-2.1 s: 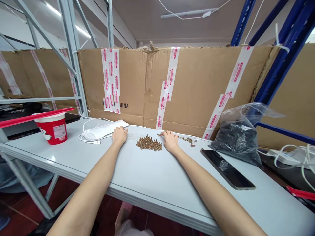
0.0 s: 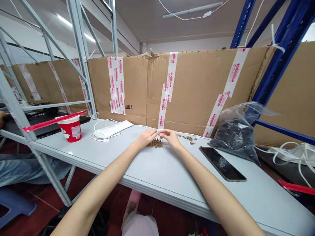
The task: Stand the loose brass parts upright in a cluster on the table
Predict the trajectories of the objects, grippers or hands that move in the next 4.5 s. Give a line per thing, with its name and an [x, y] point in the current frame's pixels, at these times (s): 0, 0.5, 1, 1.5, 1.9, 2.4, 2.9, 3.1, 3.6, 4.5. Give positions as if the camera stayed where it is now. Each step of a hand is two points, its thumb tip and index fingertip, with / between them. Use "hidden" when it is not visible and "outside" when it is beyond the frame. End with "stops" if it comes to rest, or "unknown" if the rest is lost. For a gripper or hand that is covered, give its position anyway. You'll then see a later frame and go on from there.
small brass part: [159, 133] [155, 150] [153, 149] [157, 134] stops
left hand: [155, 136]/[159, 134] [150, 129]/[149, 130] [145, 127]/[145, 128] [155, 136]/[157, 134] [154, 136]/[156, 134] [155, 136]/[153, 135] [155, 137]/[153, 136] [153, 135]/[155, 135] [153, 135]/[154, 135] [153, 135]/[152, 136]
right hand: [159, 134]/[159, 133] [157, 140]/[157, 139] [155, 150]/[154, 150] [156, 135]/[156, 136] stops

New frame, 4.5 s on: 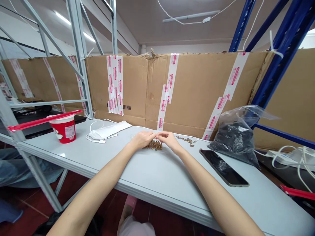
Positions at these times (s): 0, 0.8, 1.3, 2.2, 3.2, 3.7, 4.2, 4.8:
left hand: [153, 137]/[151, 138] [153, 134]/[152, 135] [154, 135]/[152, 138] [153, 136]/[152, 136] [125, 133]/[125, 133] [126, 133]/[126, 134] stops

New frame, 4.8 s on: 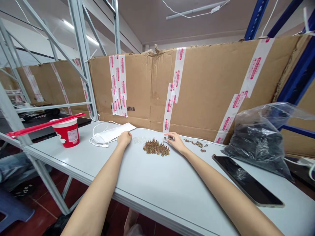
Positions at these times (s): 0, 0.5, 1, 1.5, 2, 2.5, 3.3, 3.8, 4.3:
small brass part: hidden [166, 138] [160, 135] [152, 130] [153, 133] stops
left hand: [130, 137]/[131, 137] [133, 130]/[136, 130] [154, 132]/[156, 129] [153, 131]/[151, 130] [154, 134]/[152, 134] stops
right hand: [167, 140]/[164, 136] [167, 139]/[166, 138] [153, 130]/[151, 129] [153, 130]/[152, 131] [154, 133]/[154, 136] stops

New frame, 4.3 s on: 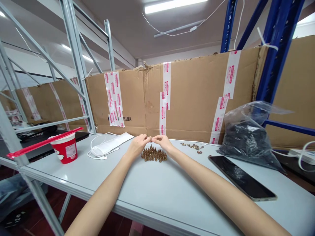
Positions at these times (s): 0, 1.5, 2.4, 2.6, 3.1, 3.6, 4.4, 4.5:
small brass part: [151, 139] [150, 140] [152, 141] [153, 141] [161, 143] [160, 147] stops
left hand: [149, 141]/[150, 140] [149, 143]/[148, 144] [152, 143]/[151, 144] [148, 140]/[149, 142] [141, 138]/[140, 140] [129, 140]/[130, 142] [125, 145]/[127, 146] [126, 145]/[128, 146]
right hand: [151, 139]/[150, 141] [150, 142]/[150, 142] [153, 144]/[152, 143] [156, 143]/[154, 143] [160, 143]/[162, 142] [160, 148]/[160, 147] [161, 150]/[157, 150] [162, 149]/[157, 150]

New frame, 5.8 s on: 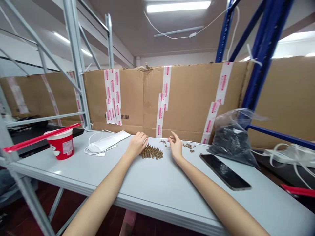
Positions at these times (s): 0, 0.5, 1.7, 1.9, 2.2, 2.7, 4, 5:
small brass part: [169, 138] [160, 143] [159, 143] [158, 143] [158, 142] [157, 145] [158, 143] [156, 146]
left hand: [147, 139]/[148, 139] [159, 146]/[158, 143] [157, 146]/[159, 143] [156, 144]/[156, 143] [158, 145]/[157, 142] [158, 147]/[155, 145] [156, 145]/[158, 144] [157, 147]/[151, 148]
right hand: [170, 138]/[170, 133] [160, 143]/[162, 144] [160, 143]/[160, 144] [159, 143]/[159, 145] [159, 143]/[159, 143] [159, 146]/[159, 145] [159, 144]/[160, 143] [158, 148]/[156, 149]

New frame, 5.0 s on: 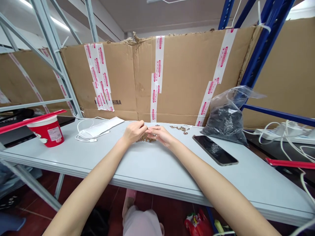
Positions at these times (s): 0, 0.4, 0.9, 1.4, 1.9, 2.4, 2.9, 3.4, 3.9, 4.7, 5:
small brass part: [147, 128] [148, 127] [147, 126] [148, 127] [152, 131] [148, 136] [147, 133] [147, 136] [148, 140] [148, 139] [154, 139]
left hand: [148, 129]/[142, 131] [144, 127]/[144, 129] [143, 128]/[144, 128] [146, 128]/[144, 131] [132, 119]/[133, 121] [122, 122]/[123, 124] [117, 130]/[117, 131] stops
right hand: [148, 130]/[146, 131] [147, 128]/[145, 129] [147, 127]/[145, 129] [148, 129]/[148, 130] [153, 130]/[151, 131] [149, 137]/[147, 136] [148, 132]/[148, 134] [147, 135]/[148, 135] [147, 138]/[148, 139] [147, 136]/[148, 138] [165, 127]/[164, 126]

